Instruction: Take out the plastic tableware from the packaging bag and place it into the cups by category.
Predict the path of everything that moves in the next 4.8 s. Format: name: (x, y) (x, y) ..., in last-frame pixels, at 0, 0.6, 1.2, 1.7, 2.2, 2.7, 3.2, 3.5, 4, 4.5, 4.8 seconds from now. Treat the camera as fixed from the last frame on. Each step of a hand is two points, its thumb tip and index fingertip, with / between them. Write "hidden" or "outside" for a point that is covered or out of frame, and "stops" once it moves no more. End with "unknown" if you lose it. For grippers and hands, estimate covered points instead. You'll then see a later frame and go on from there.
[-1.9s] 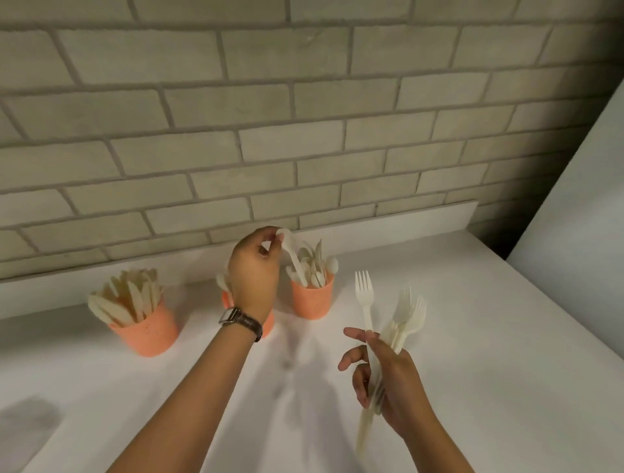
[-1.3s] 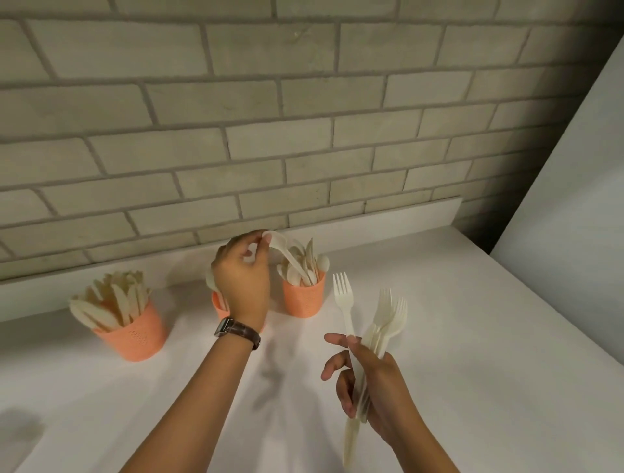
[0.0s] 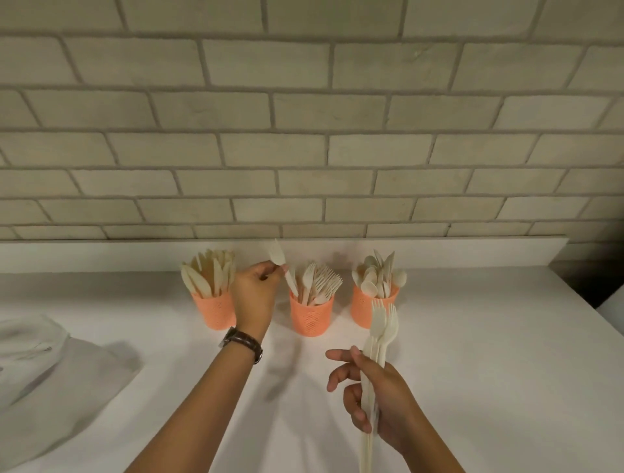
translucent plastic packaging bag: (54, 380) (54, 380) (54, 380) (54, 380) (54, 380) (54, 380) (54, 380) (54, 380) (54, 380) (54, 380) outside
bunch of white plastic forks: (376, 346) (371, 353) (364, 354) (346, 322) (296, 265) (303, 281) (290, 289) hidden hidden hidden hidden
bunch of cream plastic knives: (368, 424) (378, 441) (374, 442) (366, 438) (381, 404) (379, 396) (356, 373) (264, 334) (212, 276) hidden hidden
left hand: (287, 266)/(286, 274) (328, 307)/(325, 293) (348, 324)/(355, 320) (329, 285)/(337, 276) (282, 242)/(282, 236) (294, 268)/(295, 263) (285, 302)/(282, 281) (190, 350)/(199, 346) (68, 343)/(74, 340) outside outside
right hand: (349, 349)/(324, 360) (347, 395)/(316, 387) (338, 387)/(297, 399) (338, 379)/(309, 393) (369, 360)/(355, 353) (363, 347)/(345, 345) (346, 324)/(333, 321) (260, 310)/(256, 307) (211, 279)/(214, 276) (55, 329)/(48, 319) outside

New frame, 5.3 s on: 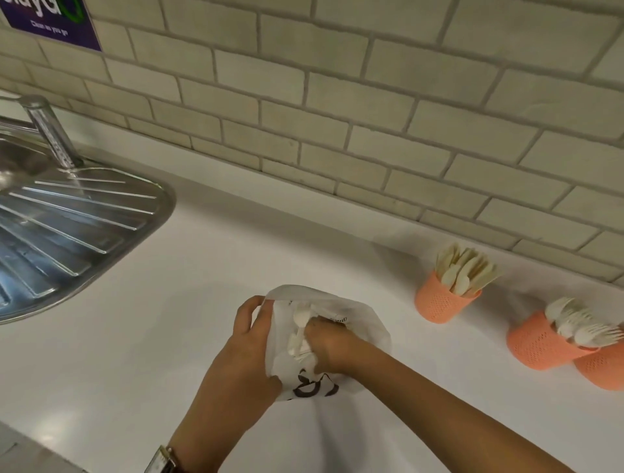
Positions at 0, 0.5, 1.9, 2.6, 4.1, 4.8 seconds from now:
translucent plastic packaging bag: (307, 346) (306, 338) (293, 335) stops
white plastic fork: hidden (335, 366) (472, 371) outside hidden hidden
bunch of white plastic spoons: hidden hidden (498, 319) outside outside outside
white plastic spoon: hidden hidden (527, 307) outside outside outside
white plastic spoon: hidden hidden (495, 431) outside outside outside
cream plastic knife: hidden hidden (468, 430) outside outside outside
left hand: (279, 376)/(276, 297) (254, 360)/(257, 280) (464, 353)/(468, 343) outside outside outside
right hand: (314, 367)/(310, 338) (324, 330)/(308, 320) (485, 338)/(468, 323) outside outside outside

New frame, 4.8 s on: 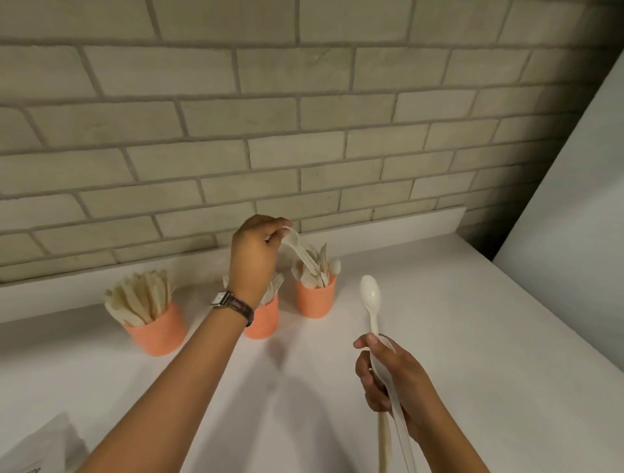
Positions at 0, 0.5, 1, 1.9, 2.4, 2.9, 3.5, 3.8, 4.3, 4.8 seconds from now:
bunch of white plastic spoons: (304, 256) (311, 268) hidden hidden hidden hidden hidden hidden hidden hidden
white plastic spoon: (373, 320) (361, 318) (319, 322) (330, 266) hidden hidden hidden hidden hidden hidden
white plastic spoon: (394, 405) (390, 401) (382, 403) (409, 381) (373, 393) (339, 377) (307, 250) (306, 266) hidden hidden
cream plastic knife: (383, 429) (379, 419) (376, 427) (391, 395) (370, 413) (344, 382) (403, 372) (399, 352) (342, 386) (165, 330)
left hand: (281, 231)/(290, 225) (299, 269)/(309, 250) (297, 288)/(311, 282) (318, 269)/(327, 265) (354, 347)/(354, 329) (298, 342)/(303, 332) (291, 229)/(296, 226) (301, 265)/(303, 263) (243, 321)/(249, 302) outside
right hand: (367, 338)/(352, 351) (359, 335)/(339, 345) (340, 340)/(312, 356) (414, 305)/(367, 315) (364, 315)/(329, 328) (329, 328)/(310, 331) (389, 333)/(376, 329) (387, 320)/(372, 315) (322, 351)/(311, 350) (142, 331)/(151, 302)

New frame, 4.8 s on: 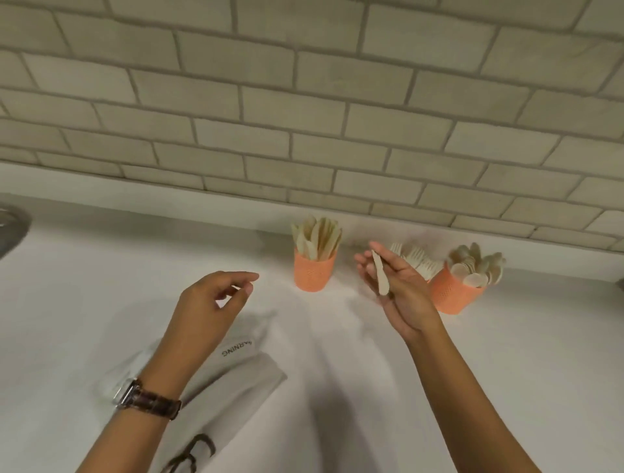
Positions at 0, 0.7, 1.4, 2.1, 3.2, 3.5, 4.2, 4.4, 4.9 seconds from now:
translucent plastic packaging bag: (205, 395) (205, 395) (205, 395) (168, 357) (112, 373) (106, 372) (102, 378) (163, 381) (557, 318)
cream plastic knife: (380, 273) (329, 244) hidden hidden hidden hidden hidden hidden hidden
bunch of white plastic spoons: hidden hidden hidden hidden hidden hidden (179, 315) (234, 268) (315, 311)
white plastic spoon: hidden hidden hidden hidden hidden hidden hidden (256, 257) (323, 296)
cream plastic knife: hidden hidden hidden hidden hidden hidden hidden (246, 316) (324, 374)
left hand: (250, 286)/(261, 277) (203, 283)/(213, 273) (225, 446)/(217, 412) (94, 385)/(113, 303) (47, 366)/(112, 293) (51, 367)/(115, 294) (81, 385)/(113, 308) (157, 390)/(174, 324) (276, 318)/(283, 312)
right hand: (368, 267)/(367, 246) (323, 256)/(326, 260) (308, 284)/(311, 278) (150, 384)/(151, 389) (173, 350)/(172, 353) (161, 355)/(141, 354) (193, 331)/(175, 333) (220, 332)/(213, 302) (311, 335)/(301, 317)

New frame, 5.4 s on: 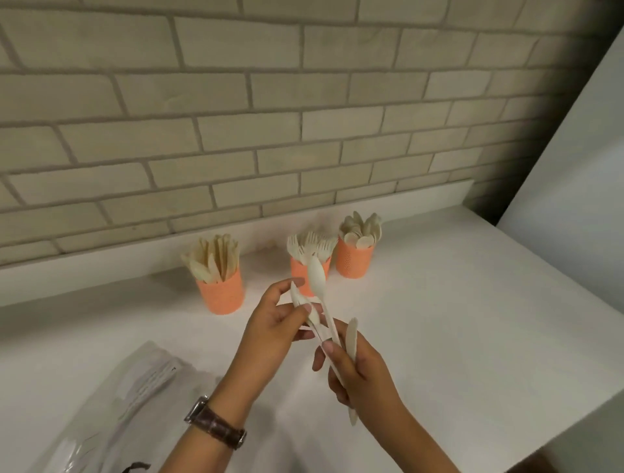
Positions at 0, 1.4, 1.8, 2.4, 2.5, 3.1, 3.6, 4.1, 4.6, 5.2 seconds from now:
bunch of white plastic spoons: (314, 327) (411, 272) (368, 205) hidden hidden hidden hidden hidden hidden hidden
white plastic spoon: (324, 302) (425, 267) (459, 257) (443, 249) (439, 250) (368, 194) (354, 222) hidden hidden hidden
cream plastic knife: (352, 371) (453, 314) (478, 300) (470, 297) (470, 296) (474, 298) (472, 295) (407, 256) (236, 241) (218, 260)
left hand: (307, 304)/(308, 280) (403, 247)/(403, 243) (352, 176)/(359, 171) (372, 218)/(367, 190) (402, 234)/(397, 221) (366, 187)/(358, 205) (356, 225)/(347, 224) (347, 246)/(355, 236) (201, 344)/(211, 337) (128, 414)/(127, 403)
right hand: (326, 337)/(313, 332) (430, 283)/(414, 282) (460, 273)/(447, 270) (448, 268)/(434, 266) (446, 271)/(434, 268) (458, 271)/(440, 271) (462, 265)/(460, 271) (410, 246)/(412, 252) (244, 228)/(244, 234) (223, 264)/(227, 271)

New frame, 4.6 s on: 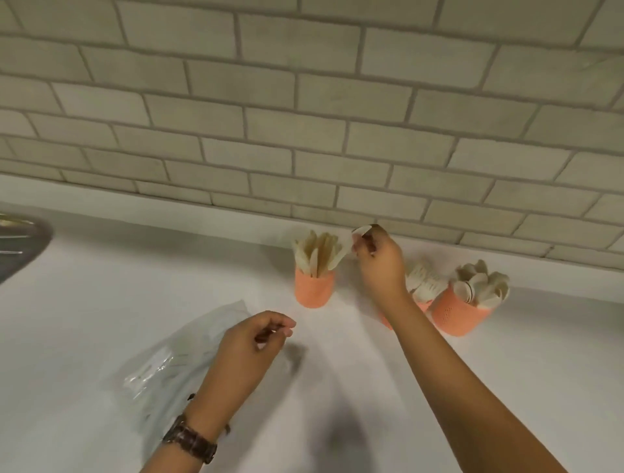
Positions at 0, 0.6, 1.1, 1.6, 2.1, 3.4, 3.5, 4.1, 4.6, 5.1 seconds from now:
translucent plastic packaging bag: (180, 375) (180, 375) (210, 382) (187, 368) (176, 360) (182, 350) stops
cream plastic knife: (347, 248) (321, 257) hidden hidden hidden hidden hidden hidden hidden hidden
white plastic fork: hidden hidden hidden hidden hidden (342, 362) (362, 372) (477, 370) (426, 278) (418, 293)
white plastic spoon: hidden hidden hidden hidden hidden (347, 355) (372, 362) (544, 364) (587, 359) (565, 300)
left hand: (285, 329)/(295, 327) (213, 356)/(216, 347) (143, 383)/(186, 342) (116, 337)/(167, 306) (79, 334)/(137, 304) (301, 378)/(313, 372) (336, 376)/(343, 365) (473, 366)/(479, 379) (426, 275)/(423, 286) (417, 301)/(413, 298)
right hand: (359, 238)/(356, 243) (325, 263)/(325, 270) (267, 316)/(268, 319) (176, 357)/(171, 352) (169, 360)/(164, 352) (346, 379)/(344, 379) (367, 386)/(362, 384) (526, 395)/(514, 380) (558, 371)/(621, 346) (579, 289)/(616, 276)

